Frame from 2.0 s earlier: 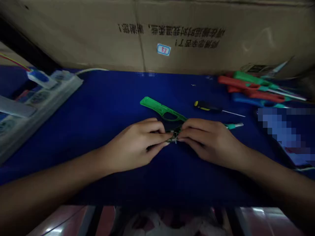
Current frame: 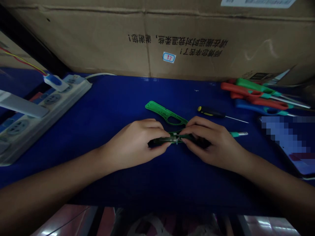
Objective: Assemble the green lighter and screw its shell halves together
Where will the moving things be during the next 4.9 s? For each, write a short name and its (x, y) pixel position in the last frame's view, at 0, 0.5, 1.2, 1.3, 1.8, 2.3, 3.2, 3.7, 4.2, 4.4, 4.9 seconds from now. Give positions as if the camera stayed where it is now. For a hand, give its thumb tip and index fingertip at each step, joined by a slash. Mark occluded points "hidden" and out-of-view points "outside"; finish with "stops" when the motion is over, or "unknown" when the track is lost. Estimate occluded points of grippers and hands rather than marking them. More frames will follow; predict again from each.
green lighter body with mechanism and metal nozzle: (179, 138) (178, 136) (178, 137) (178, 137) (177, 135) (178, 134) (174, 133) (175, 132) (175, 132) (179, 132) (179, 131)
left hand: (168, 142)/(174, 139) (167, 137)/(173, 135) (167, 138)/(172, 138) (167, 138)/(171, 138) (169, 138)/(172, 136) (167, 137)/(171, 134) (167, 138)/(167, 137) (167, 137)/(170, 135) (167, 136)/(168, 134) (165, 135)/(169, 132) (163, 134)/(171, 131)
right hand: (186, 140)/(179, 138) (186, 139)/(178, 135) (187, 139)/(177, 137) (187, 140)/(177, 137) (187, 148)/(179, 139) (185, 137)/(177, 128) (184, 143)/(174, 135) (185, 142)/(173, 135) (185, 144)/(172, 135) (194, 133)/(185, 126) (207, 133)/(202, 136)

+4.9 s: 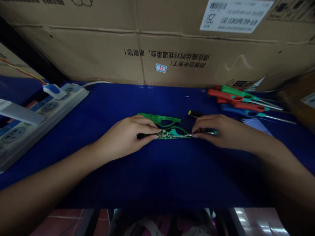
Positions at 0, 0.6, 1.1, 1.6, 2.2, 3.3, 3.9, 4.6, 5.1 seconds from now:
left hand: (157, 136)/(164, 134) (158, 135)/(163, 135) (153, 127)/(156, 128) (158, 137)/(160, 133) (153, 133)/(159, 130) (157, 134)/(159, 134) (153, 135)/(165, 135) (155, 137)/(164, 135) (146, 118)/(146, 111)
right hand: (196, 134)/(192, 137) (194, 136)/(194, 142) (197, 135)/(196, 140) (195, 136)/(196, 140) (196, 134)/(195, 140) (193, 135)/(195, 138) (194, 134)/(195, 137) (193, 135)/(194, 137) (193, 126)/(188, 124)

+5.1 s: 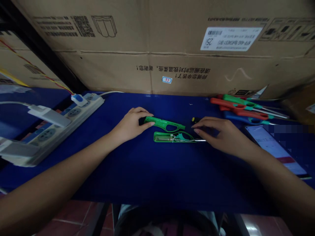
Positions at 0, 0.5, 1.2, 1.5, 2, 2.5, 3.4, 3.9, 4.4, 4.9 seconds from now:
green lighter body with mechanism and metal nozzle: (178, 138) (178, 138) (178, 138) (178, 139) (177, 139) (177, 140) (177, 139) (176, 138) (175, 139) (172, 132)
green lighter shell cover half: (165, 124) (172, 126) (175, 134) (174, 136) (173, 135) (174, 136) (174, 135) (174, 134) (173, 136) (170, 129)
left hand: (153, 123)/(153, 117) (158, 124)/(159, 124) (165, 141)/(172, 130) (165, 143)/(170, 132) (164, 141)/(170, 132) (164, 142)/(169, 134) (163, 141)/(167, 135) (165, 141)/(166, 136) (165, 142)/(165, 139) (161, 135)/(162, 134)
right hand: (196, 131)/(192, 130) (195, 128)/(192, 130) (199, 136)/(198, 135) (196, 142)/(195, 141) (196, 142)/(195, 141) (196, 142)/(196, 141) (194, 141)/(196, 140) (195, 140)/(190, 134) (194, 141)/(193, 137) (200, 136)/(194, 131)

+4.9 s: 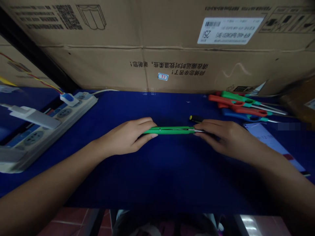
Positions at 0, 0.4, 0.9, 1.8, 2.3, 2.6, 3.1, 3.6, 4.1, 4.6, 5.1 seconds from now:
green lighter body with mechanism and metal nozzle: (168, 132) (169, 135) (169, 136) (168, 139) (169, 137) (168, 136) (169, 137) (162, 155) (160, 159) (159, 162) (159, 165)
green lighter shell cover half: (166, 128) (167, 131) (166, 132) (166, 133) (166, 131) (166, 132) (167, 133) (160, 151) (158, 155) (158, 158) (158, 161)
left hand: (156, 135)/(158, 134) (154, 138)/(160, 134) (153, 136)/(160, 131) (155, 140)/(162, 126) (157, 137)/(163, 127) (158, 137)/(162, 128) (159, 138)/(162, 131) (174, 156)/(184, 148) (175, 161)/(179, 158) (175, 166)/(177, 159) (177, 167)/(175, 165)
right hand: (197, 136)/(191, 130) (195, 139)/(188, 127) (196, 140)/(192, 131) (196, 144)/(194, 136) (199, 141)/(193, 130) (196, 138)/(191, 126) (201, 136)/(196, 132) (187, 149)/(186, 144) (188, 153)/(190, 149) (195, 155)/(188, 156) (189, 159)/(197, 162)

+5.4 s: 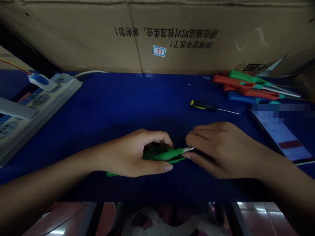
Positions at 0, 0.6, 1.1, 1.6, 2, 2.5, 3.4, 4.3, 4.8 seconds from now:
green lighter body with mechanism and metal nozzle: (156, 161) (154, 144) (157, 136) (161, 133) (165, 136) (161, 134) (162, 134) (163, 132) (165, 131)
green lighter shell cover half: (154, 155) (153, 139) (155, 131) (160, 117) (166, 118) stops
left hand: (174, 168)/(173, 156) (167, 147)/(171, 129) (162, 139)/(164, 126) (164, 139)/(165, 111) (171, 142)/(177, 134) (181, 133)/(182, 131) (184, 134)/(183, 137) (183, 132)/(185, 133) (186, 130)/(190, 134)
right hand: (186, 153)/(195, 153) (179, 144)/(179, 141) (184, 134)/(182, 131) (191, 120)/(188, 117) (192, 138)/(189, 135) (194, 132)/(191, 133) (192, 132)/(190, 135) (191, 131)/(188, 130) (192, 129)/(192, 132)

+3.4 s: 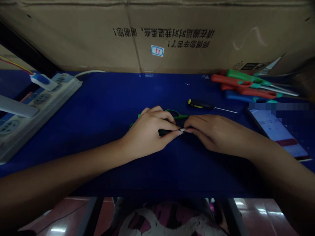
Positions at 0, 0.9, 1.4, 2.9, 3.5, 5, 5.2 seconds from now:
green lighter body with mechanism and metal nozzle: (160, 132) (160, 130) (162, 129) (165, 133) (167, 131) stops
left hand: (181, 132)/(180, 135) (180, 130)/(182, 131) (183, 128)/(187, 132) (176, 137)/(184, 124) (175, 137)/(183, 119) (159, 140)/(170, 132) (159, 141)/(165, 139)
right hand: (189, 130)/(188, 133) (188, 129)/(185, 129) (189, 128)/(189, 130) (187, 130)/(187, 132) (186, 133)/(188, 135) (182, 133)/(177, 125) (186, 120)/(179, 117)

